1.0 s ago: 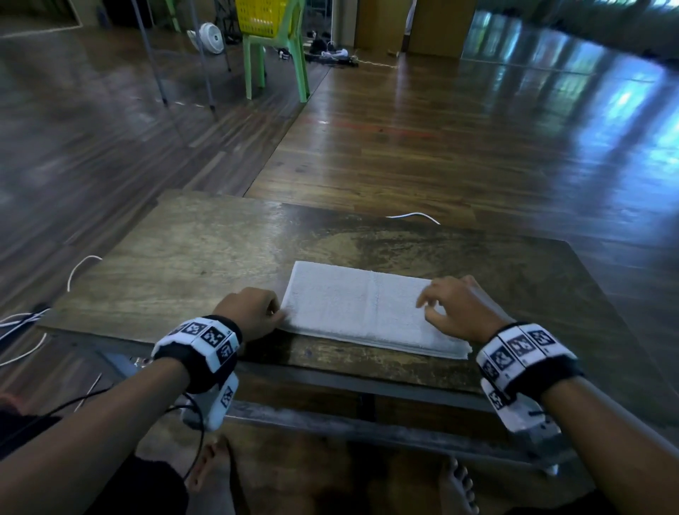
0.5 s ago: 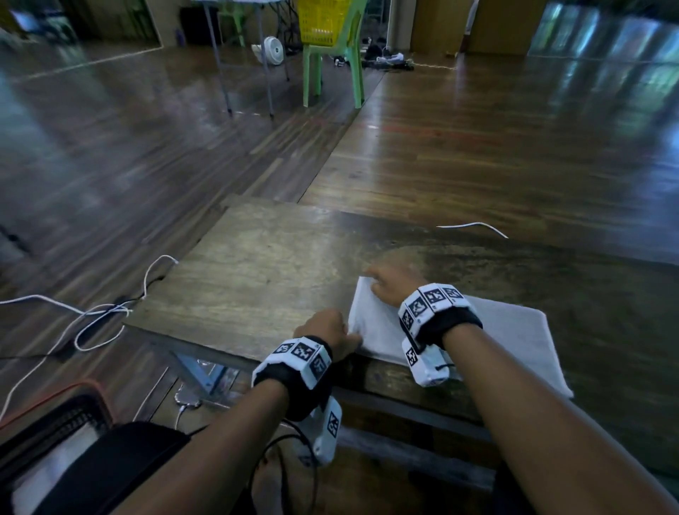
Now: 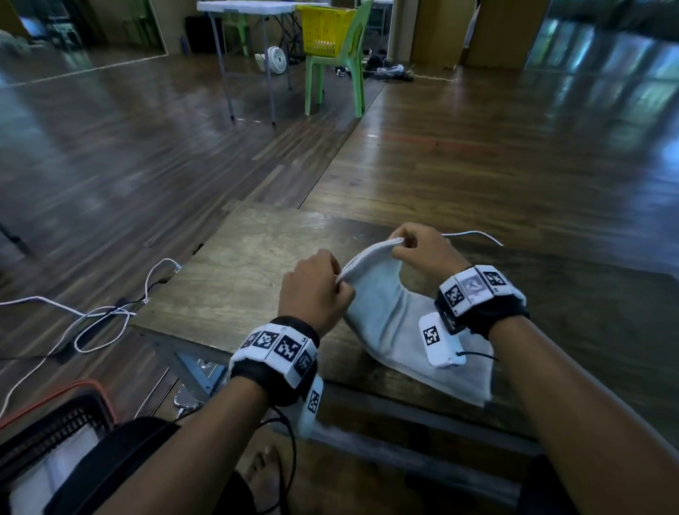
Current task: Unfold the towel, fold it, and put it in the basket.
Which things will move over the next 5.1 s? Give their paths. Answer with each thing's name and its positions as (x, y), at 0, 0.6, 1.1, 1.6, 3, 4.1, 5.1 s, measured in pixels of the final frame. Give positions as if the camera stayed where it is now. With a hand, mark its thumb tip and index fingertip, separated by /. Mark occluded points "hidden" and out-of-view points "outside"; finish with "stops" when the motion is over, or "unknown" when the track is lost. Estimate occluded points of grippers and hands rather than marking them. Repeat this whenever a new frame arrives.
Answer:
white towel with checkered stripe: (401, 322) (436, 334) (439, 335) (443, 344) (454, 378) stops
left hand: (345, 279)/(337, 273) (461, 379)/(463, 359) (477, 390)/(476, 376) (415, 332)/(429, 316) (425, 319)/(425, 322) (441, 356)/(427, 321) (411, 357)/(397, 368)
right hand: (391, 251)/(390, 247) (486, 311)/(488, 310) (485, 322)/(487, 318) (485, 400)/(458, 373) (497, 334)/(492, 331) (477, 370)/(484, 337) (494, 373)/(508, 394)

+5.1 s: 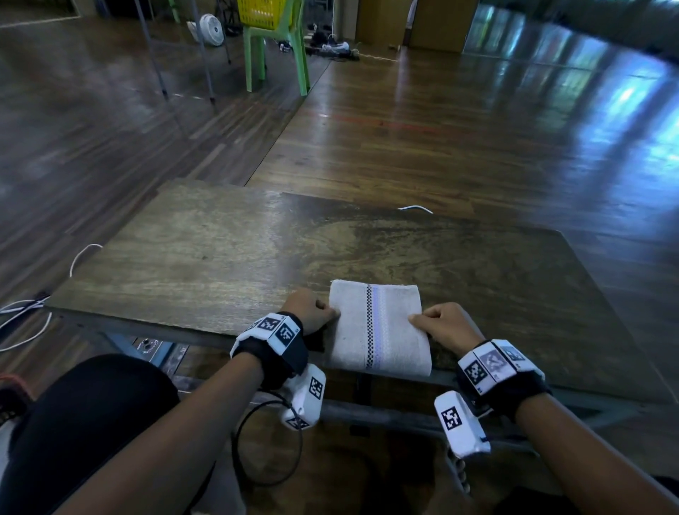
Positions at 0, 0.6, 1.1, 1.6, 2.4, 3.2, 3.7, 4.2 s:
white towel with checkered stripe: (378, 327) (381, 313) (392, 193) (120, 228) outside outside outside outside
left hand: (339, 312)/(326, 323) (359, 288)/(348, 300) (337, 152)/(336, 157) outside/(8, 193) unknown
right hand: (409, 318)/(423, 335) (414, 302)/(415, 308) (462, 156)/(447, 165) (190, 164)/(191, 171) outside outside outside outside

